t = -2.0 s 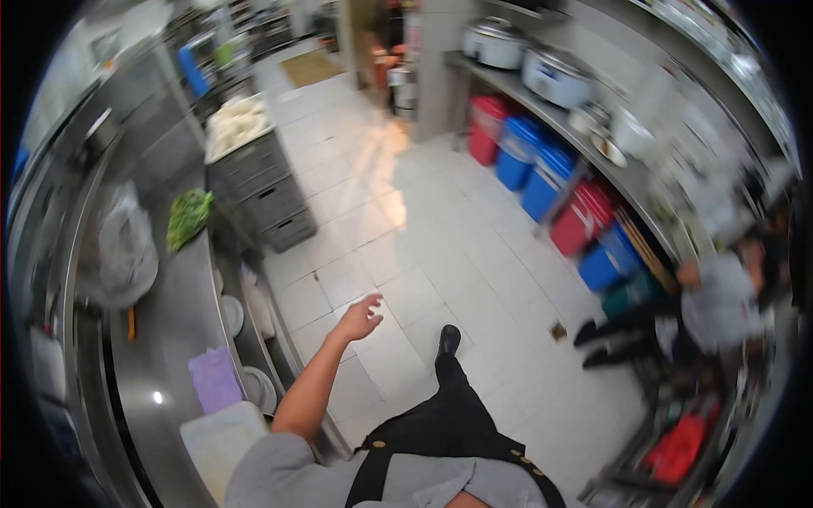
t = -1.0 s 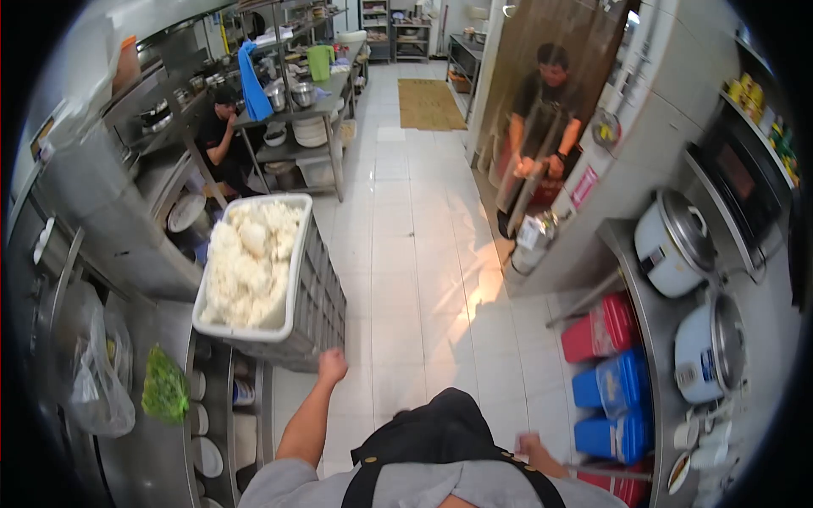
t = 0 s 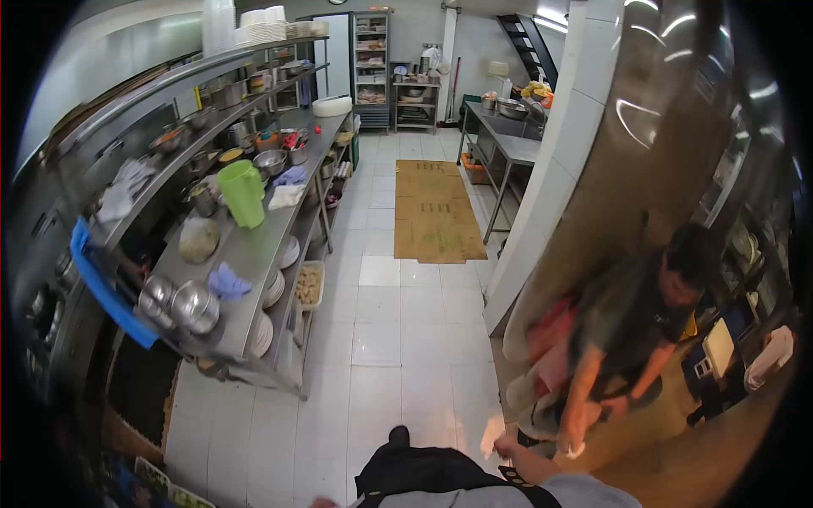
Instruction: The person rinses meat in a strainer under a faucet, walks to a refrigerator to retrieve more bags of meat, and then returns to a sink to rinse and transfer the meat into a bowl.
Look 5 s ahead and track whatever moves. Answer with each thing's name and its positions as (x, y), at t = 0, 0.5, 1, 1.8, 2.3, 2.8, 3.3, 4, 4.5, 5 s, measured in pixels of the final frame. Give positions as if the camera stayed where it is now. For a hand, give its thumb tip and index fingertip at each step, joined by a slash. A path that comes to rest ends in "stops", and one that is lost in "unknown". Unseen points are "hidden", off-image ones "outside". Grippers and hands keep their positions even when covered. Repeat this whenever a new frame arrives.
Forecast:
steel pot of bagged chicken: (489, 100) (489, 100) (489, 100) (489, 100) (489, 100) (484, 100) (488, 102) (458, 104) (432, 123) (408, 149)
left hand: (334, 491)/(328, 491) (379, 209)/(375, 210) (366, 200)/(364, 205) (403, 115)/(402, 118) (408, 95)/(407, 96) (464, 68)/(466, 68) (483, 71)/(487, 72) (457, 66)/(460, 64) (443, 81)/(448, 79) (435, 101)/(435, 100)
right hand: (491, 446)/(493, 448) (487, 322)/(487, 327) (439, 151)/(438, 152) (453, 99)/(454, 99) (465, 75)/(473, 74) (476, 75)/(481, 71) (485, 75)/(485, 77) (454, 75)/(455, 75) (435, 89)/(436, 88) (423, 109)/(424, 109)

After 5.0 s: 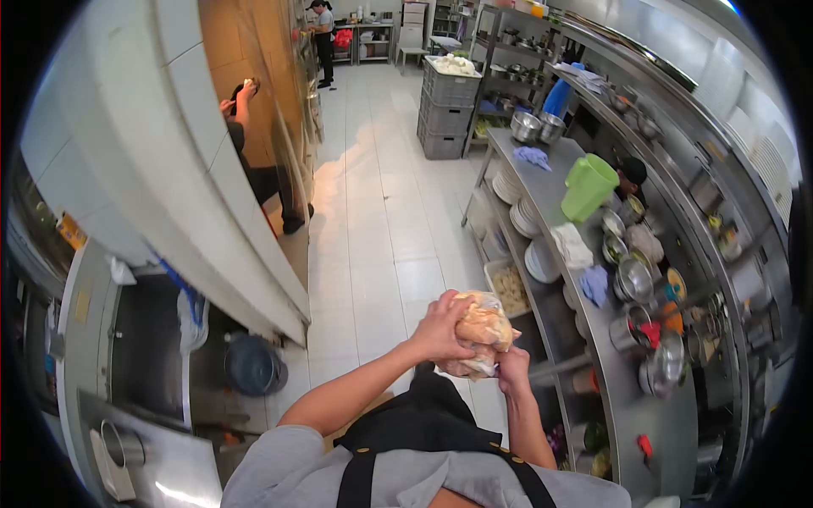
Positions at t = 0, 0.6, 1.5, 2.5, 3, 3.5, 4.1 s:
steel pot of bagged chicken: (478, 334) (390, 131) (392, 41) (405, 19) (418, 15) (451, 20) (484, 20)
left hand: (470, 350)/(472, 295) (401, 93)/(383, 81) (394, 23)/(388, 19) (405, 9)/(403, 8) (417, 8)/(417, 6) (449, 13)/(453, 13) (482, 15)/(484, 14)
right hand: (493, 352)/(490, 343) (412, 98)/(412, 98) (399, 30)/(401, 30) (410, 13)/(411, 13) (421, 10)/(421, 10) (450, 17)/(451, 18) (484, 19)/(484, 20)

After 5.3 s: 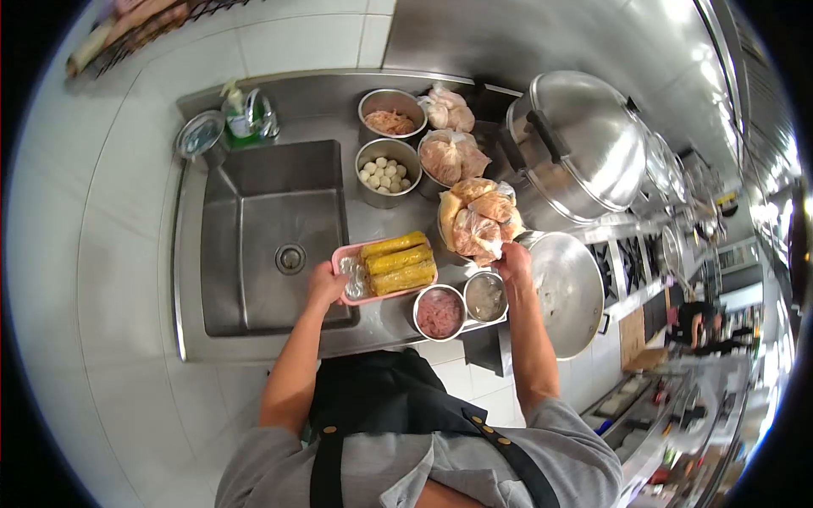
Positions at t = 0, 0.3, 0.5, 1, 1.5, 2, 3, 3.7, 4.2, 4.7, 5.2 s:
steel pot of bagged chicken: (479, 221) (508, 207) (508, 202) (508, 199) (508, 199) (508, 199) (508, 199) (508, 199) hidden hidden hidden
pink tray of yellow rolls: (385, 267) (409, 242) (388, 238) (386, 137) (428, 85) (448, 102) (461, 111) (629, 261) hidden hidden hidden
steel pot of white balls: (387, 171) (387, 171) (387, 171) (387, 171) (387, 171) (461, 145) (433, 146) hidden hidden hidden hidden
long purple towel: (618, 499) (618, 499) (618, 499) (618, 499) (618, 499) (618, 499) (618, 499) (618, 499) (618, 499) (647, 486) (657, 480)
left hand: (341, 272)/(338, 270) (371, 232)/(371, 234) (343, 235)/(347, 234) (327, 145)/(332, 140) (386, 93)/(389, 96) (407, 114)/(408, 112) (431, 74)/(418, 81) (580, 401)/(580, 394) (602, 435)/(607, 429) (650, 507)/(649, 504) outside
right hand: (500, 242)/(497, 240) (541, 210)/(539, 207) (559, 213)/(556, 214) (472, 151)/(467, 156) (448, 159)/(444, 167) (454, 152)/(449, 161) (434, 284)/(431, 281) (544, 466)/(543, 460) (588, 500)/(587, 499) outside outside

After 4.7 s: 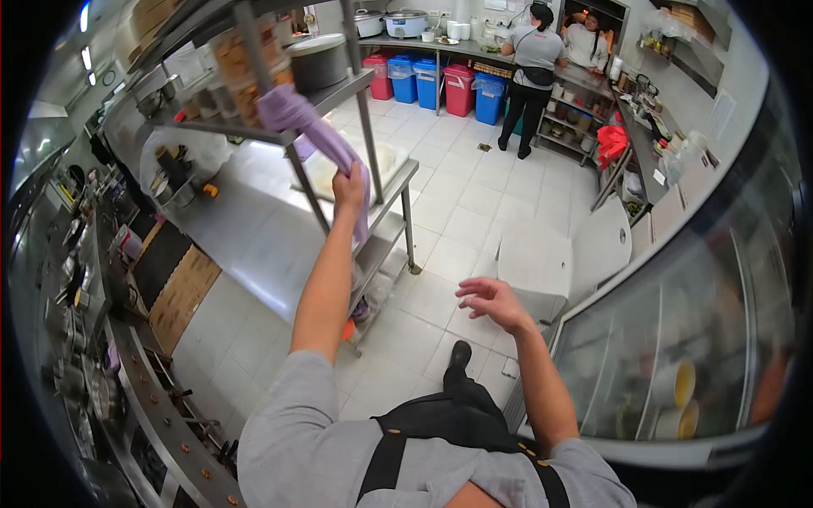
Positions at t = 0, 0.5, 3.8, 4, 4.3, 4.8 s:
long purple towel: (324, 140) (401, 61) hidden hidden hidden hidden
left hand: (356, 156)/(348, 157) (411, 101)/(406, 104) (234, 72)/(234, 73) (217, 77)/(217, 78) (206, 72)/(205, 74) (202, 70)/(203, 73)
right hand: (467, 297)/(462, 283) (403, 76)/(372, 81) (236, 60)/(236, 61) (245, 62)/(246, 61) (239, 61)/(239, 61) (201, 68)/(200, 69)

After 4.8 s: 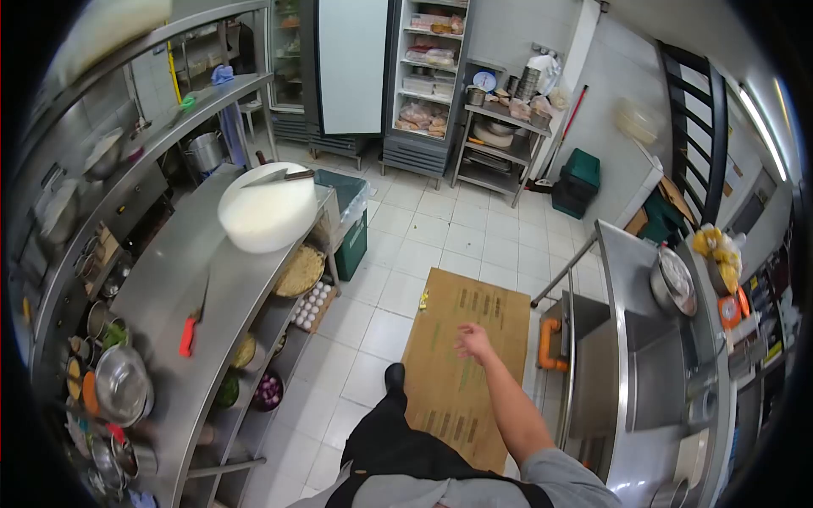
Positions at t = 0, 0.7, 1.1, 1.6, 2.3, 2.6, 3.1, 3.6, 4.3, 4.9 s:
clear bag of pink meat: hidden (426, 40) (426, 40) (426, 40) (420, 38) (416, 41) (398, 96) (427, 138) (452, 112) hidden
left hand: (322, 503)/(327, 494) (399, 195)/(392, 198) (402, 177)/(401, 179) (389, 84)/(388, 86) (398, 78)/(396, 79) (404, 43)/(401, 47) (384, 79)/(386, 82) (409, 115)/(408, 121) (434, 91)/(432, 93) (435, 67)/(431, 68)
right hand: (459, 332)/(457, 324) (494, 190)/(496, 194) (434, 93)/(434, 94) (420, 33)/(422, 32) (421, 24)/(418, 24) (414, 27)/(411, 27) (400, 60)/(401, 59) (416, 114)/(416, 120) (431, 94)/(434, 97) (431, 41)/(437, 38)

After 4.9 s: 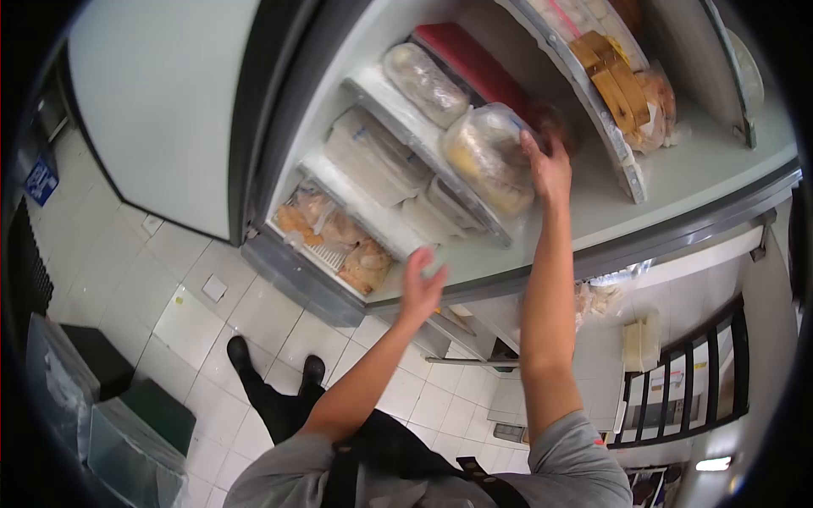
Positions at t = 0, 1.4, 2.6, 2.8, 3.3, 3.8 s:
plastic-wrapped whitish food roll: (424, 84) (424, 84) (312, 270) (307, 257) (367, 186) (340, 149)
left hand: (444, 265)/(426, 244) (374, 219)/(366, 207) (277, 326)/(282, 317) (285, 352)/(287, 346) (367, 218)/(354, 181) (349, 178)/(349, 140)
right hand: (522, 139)/(548, 131) (353, 279)/(354, 263) (334, 264)/(315, 268) (325, 258)/(311, 259) (385, 203)/(389, 184) (360, 189)/(367, 167)

